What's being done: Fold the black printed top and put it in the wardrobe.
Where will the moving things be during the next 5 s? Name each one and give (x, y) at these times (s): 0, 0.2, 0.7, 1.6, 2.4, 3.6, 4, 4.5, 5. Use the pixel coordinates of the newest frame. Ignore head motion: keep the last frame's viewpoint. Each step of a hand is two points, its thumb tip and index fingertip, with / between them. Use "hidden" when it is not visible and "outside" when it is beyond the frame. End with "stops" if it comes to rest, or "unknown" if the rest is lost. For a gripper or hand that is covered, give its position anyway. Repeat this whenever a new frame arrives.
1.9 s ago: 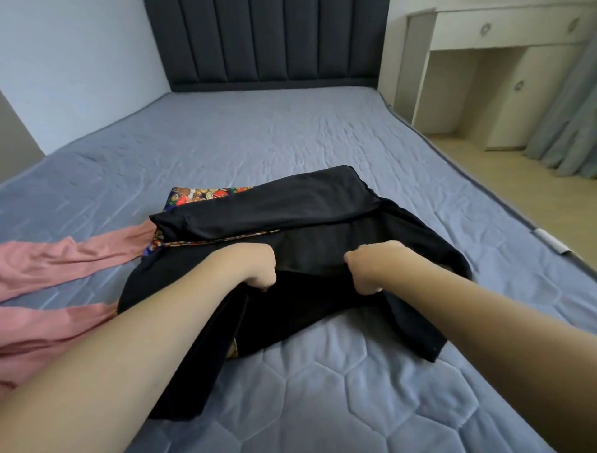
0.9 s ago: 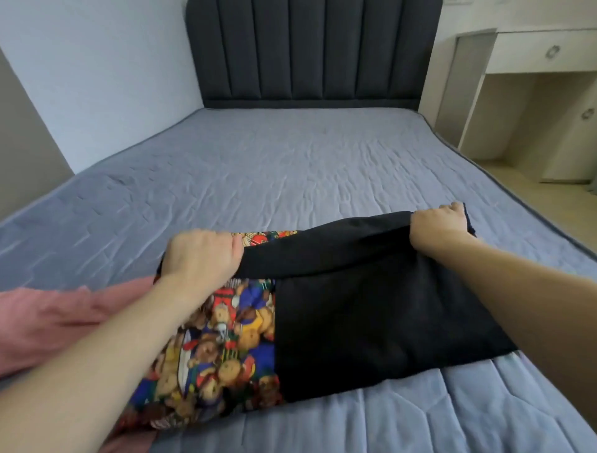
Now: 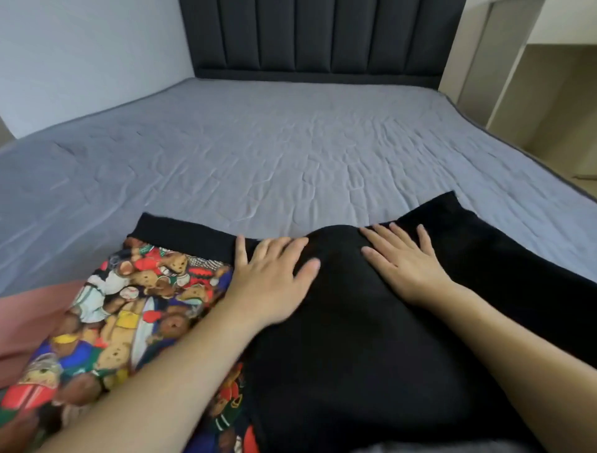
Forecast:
black top with teddy bear print: (331, 336) (328, 333) (307, 334) (153, 91) hidden (283, 330) (297, 334) (303, 322) (301, 322)
left hand: (313, 250)/(305, 230) (302, 253)/(291, 227) (104, 307)/(78, 293) outside unknown
right hand: (365, 243)/(360, 223) (371, 241)/(383, 219) (304, 246)/(313, 212) outside unknown

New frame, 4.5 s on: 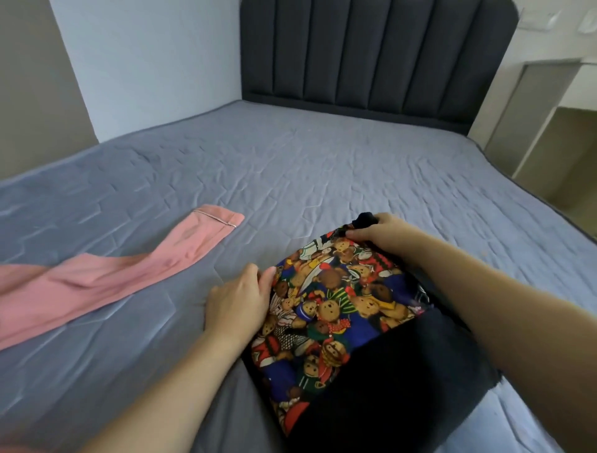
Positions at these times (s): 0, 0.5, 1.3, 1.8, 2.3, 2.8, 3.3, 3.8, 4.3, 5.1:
black top with teddy bear print: (359, 336) (349, 337) (353, 367) (348, 363) (349, 354) (353, 359) (381, 379) hidden hidden hidden
left hand: (276, 265)/(258, 285) (267, 261)/(257, 287) (388, 332)/(342, 286) (322, 279)/(280, 282) (315, 260)/(288, 276) (307, 265)/(297, 281) (321, 229)/(299, 254) unknown
right hand: (345, 232)/(358, 231) (356, 242)/(382, 247) (380, 248)/(387, 268) (371, 249)/(387, 279) (373, 250)/(386, 274) (372, 247)/(381, 277) (414, 224)/(417, 247) unknown

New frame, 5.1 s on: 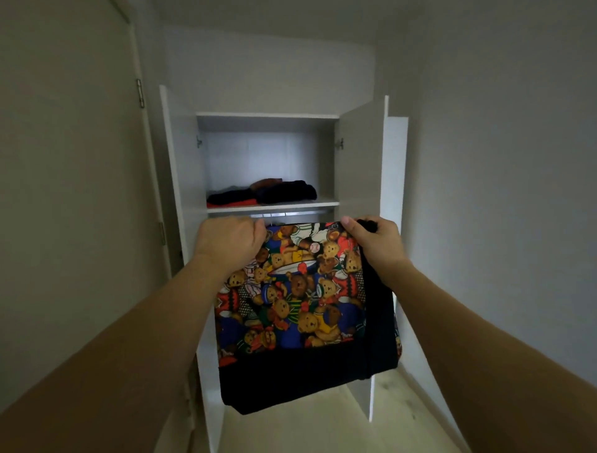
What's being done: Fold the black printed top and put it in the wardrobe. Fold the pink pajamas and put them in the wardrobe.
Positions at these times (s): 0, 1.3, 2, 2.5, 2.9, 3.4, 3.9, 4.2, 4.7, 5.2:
black top with teddy bear print: (306, 313) (248, 172) (236, 197) (238, 193) (224, 188) (224, 188) hidden hidden hidden hidden
left hand: (263, 220)/(245, 241) (229, 144)/(226, 146) (224, 190)/(220, 190) (225, 182)/(222, 181) (264, 168)/(261, 165) (317, 172)/(316, 167) (375, 194)/(379, 187) (427, 224)/(435, 214) outside outside
right hand: (341, 217)/(341, 229) (255, 143)/(259, 149) (242, 182)/(244, 185) (247, 173)/(252, 175) (280, 168)/(286, 163) (331, 176)/(339, 168) (386, 198)/(399, 187) (455, 248)/(481, 234) outside unknown

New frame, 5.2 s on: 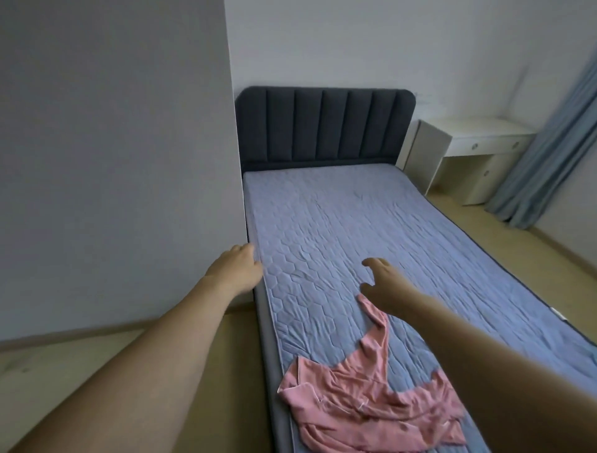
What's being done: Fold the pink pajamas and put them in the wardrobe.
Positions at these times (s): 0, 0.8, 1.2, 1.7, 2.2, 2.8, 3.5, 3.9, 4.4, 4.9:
pink pajama shirt: (373, 406) (359, 422) (400, 372) outside outside (469, 359) (473, 366) (470, 353) (476, 363) (472, 361)
left hand: (255, 259)/(250, 248) (302, 411)/(294, 421) (344, 346)/(339, 348) (580, 219)/(569, 222) (575, 202)/(586, 200) (436, 329)/(422, 320) (421, 352)/(427, 354) (399, 339)/(406, 346) (410, 361)/(406, 360) (375, 366)/(373, 364)
right hand: (361, 285)/(363, 262) (327, 384)/(325, 369) (376, 321)/(380, 317) outside outside (460, 333)/(454, 319) (456, 342)/(453, 329) (420, 346)/(417, 332) (429, 365)/(420, 347) (418, 364)/(410, 355)

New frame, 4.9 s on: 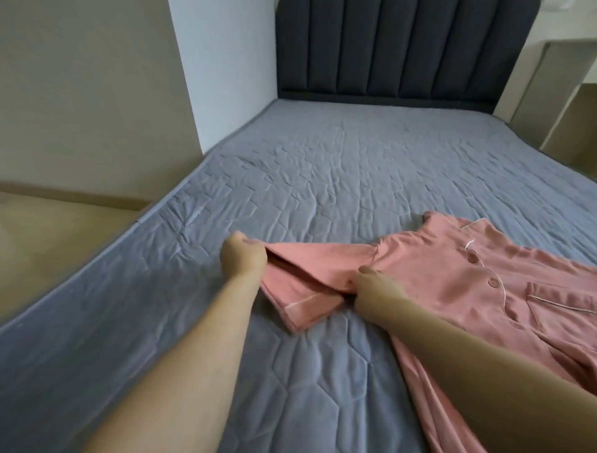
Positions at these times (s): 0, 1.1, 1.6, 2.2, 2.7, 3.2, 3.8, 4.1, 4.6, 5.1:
pink pajama shirt: (504, 332) (492, 295) (493, 364) (501, 343) (551, 315) (578, 333) (594, 353) (526, 359) (496, 367) (480, 354)
left hand: (249, 249)/(251, 250) (226, 266)/(213, 251) (403, 266)/(388, 240) (569, 277)/(557, 262) outside outside outside (518, 272)/(518, 273) (414, 249)/(397, 247) (515, 286)/(499, 264)
right hand: (358, 298)/(353, 283) (347, 269)/(355, 247) outside outside outside outside outside outside/(580, 228) outside (570, 275)/(576, 258)

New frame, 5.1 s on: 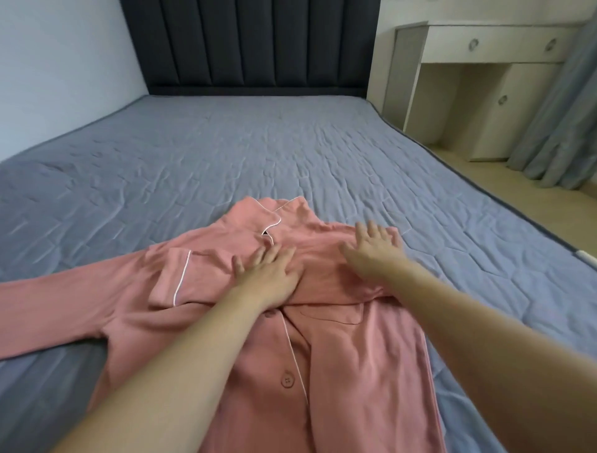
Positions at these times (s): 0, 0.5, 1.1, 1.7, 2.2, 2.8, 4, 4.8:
pink pajama shirt: (285, 346) (282, 349) (268, 295) outside (152, 346) (279, 342) (280, 312) (282, 343)
left hand: (299, 265)/(294, 243) (207, 281)/(193, 257) outside outside outside (306, 291)/(306, 281) (242, 211)/(240, 211) (255, 273)/(241, 249)
right hand: (346, 243)/(362, 224) (346, 263)/(364, 244) (104, 300)/(136, 281) outside outside (401, 250)/(398, 252) (307, 212)/(306, 215) (284, 275)/(291, 250)

